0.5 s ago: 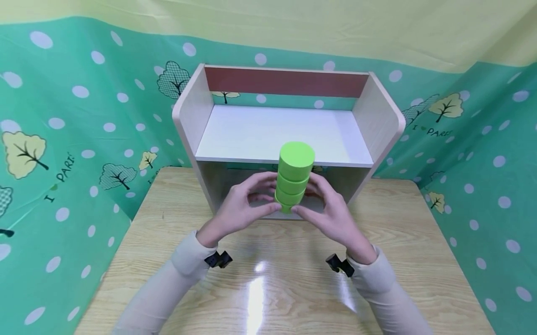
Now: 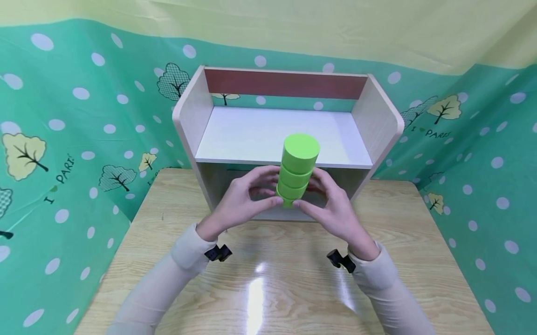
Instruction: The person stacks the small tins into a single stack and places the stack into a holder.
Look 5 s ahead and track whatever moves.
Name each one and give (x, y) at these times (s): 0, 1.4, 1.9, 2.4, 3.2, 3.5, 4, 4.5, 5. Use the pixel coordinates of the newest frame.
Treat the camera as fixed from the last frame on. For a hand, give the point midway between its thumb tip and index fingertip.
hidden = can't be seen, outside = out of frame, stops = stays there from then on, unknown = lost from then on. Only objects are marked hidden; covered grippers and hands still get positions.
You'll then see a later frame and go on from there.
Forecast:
stack of green tins: (295, 170) (297, 142) (296, 134) (293, 127) (291, 121) (290, 119) (290, 117) (288, 113) (288, 110)
left hand: (278, 186) (280, 160) (277, 152) (276, 145) (276, 139) stops
right hand: (296, 187) (298, 160) (296, 151) (293, 144) (291, 139) stops

